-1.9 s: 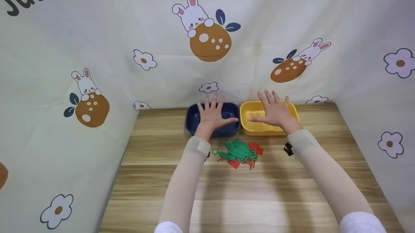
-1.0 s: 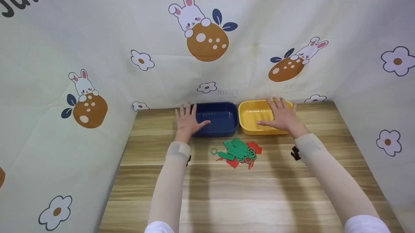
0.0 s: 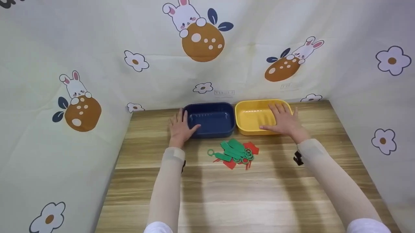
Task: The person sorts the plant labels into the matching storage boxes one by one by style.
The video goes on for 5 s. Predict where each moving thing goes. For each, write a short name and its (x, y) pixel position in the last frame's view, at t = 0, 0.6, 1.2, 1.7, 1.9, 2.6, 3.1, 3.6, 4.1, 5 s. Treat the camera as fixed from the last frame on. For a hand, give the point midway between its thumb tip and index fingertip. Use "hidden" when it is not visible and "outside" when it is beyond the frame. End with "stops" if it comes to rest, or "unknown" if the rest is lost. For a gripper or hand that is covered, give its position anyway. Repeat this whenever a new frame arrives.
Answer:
right hand: (263, 117) (259, 123) (252, 127) (239, 135) (235, 138) (226, 150) (223, 158) stops

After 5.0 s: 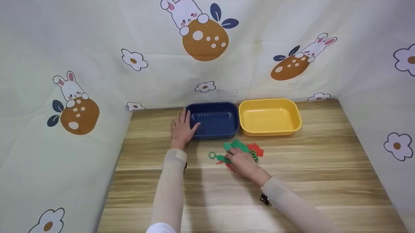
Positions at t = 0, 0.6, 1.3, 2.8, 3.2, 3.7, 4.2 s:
green plant label with ring: (222, 159) (220, 155) (224, 148) (227, 123) (229, 125) (228, 126) (221, 128)
right hand: (223, 162) (226, 160) (230, 151) (230, 127) stops

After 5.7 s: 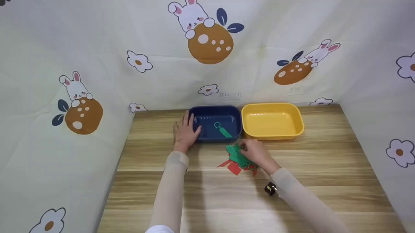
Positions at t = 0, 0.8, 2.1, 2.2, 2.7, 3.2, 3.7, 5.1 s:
green plant label with ring: (239, 151) (239, 151) (239, 150) (239, 150) (238, 149) (238, 149) (238, 145) (232, 126)
right hand: (237, 150) (239, 152) (239, 151) (239, 152) (238, 151) (237, 149) (236, 145) (229, 125)

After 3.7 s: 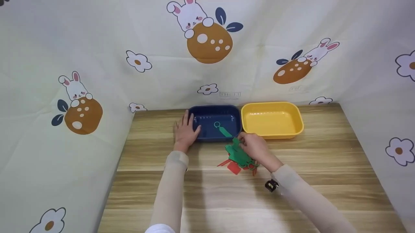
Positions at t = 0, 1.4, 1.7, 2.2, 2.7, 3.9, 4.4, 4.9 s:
green plant label with ring: (238, 144) (232, 126) (231, 122) (231, 122) (230, 127) stops
right hand: (236, 145) (229, 125) (227, 120) (229, 123) (229, 129) (226, 134) stops

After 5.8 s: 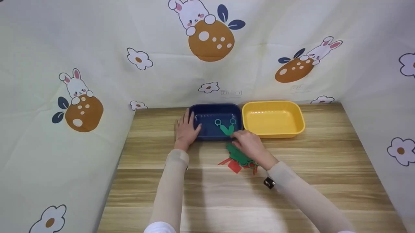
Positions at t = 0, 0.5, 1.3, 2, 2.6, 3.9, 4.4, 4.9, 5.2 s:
green plant label with ring: hidden hidden hidden hidden hidden hidden (243, 153) (246, 147) (244, 143)
right hand: (229, 142) (231, 148) (235, 155) (236, 157) (237, 157) (238, 156) (240, 152) (243, 147) (243, 142)

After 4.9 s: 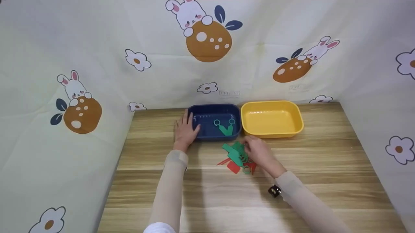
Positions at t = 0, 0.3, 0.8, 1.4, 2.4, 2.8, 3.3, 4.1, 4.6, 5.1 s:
green plant label with ring: (244, 147) (242, 143) (241, 136) (234, 127) (231, 122) (229, 123) stops
right hand: (242, 147) (242, 142) (240, 133) (234, 122) (229, 119) (227, 121) (227, 126) (228, 129) (228, 131) (225, 132)

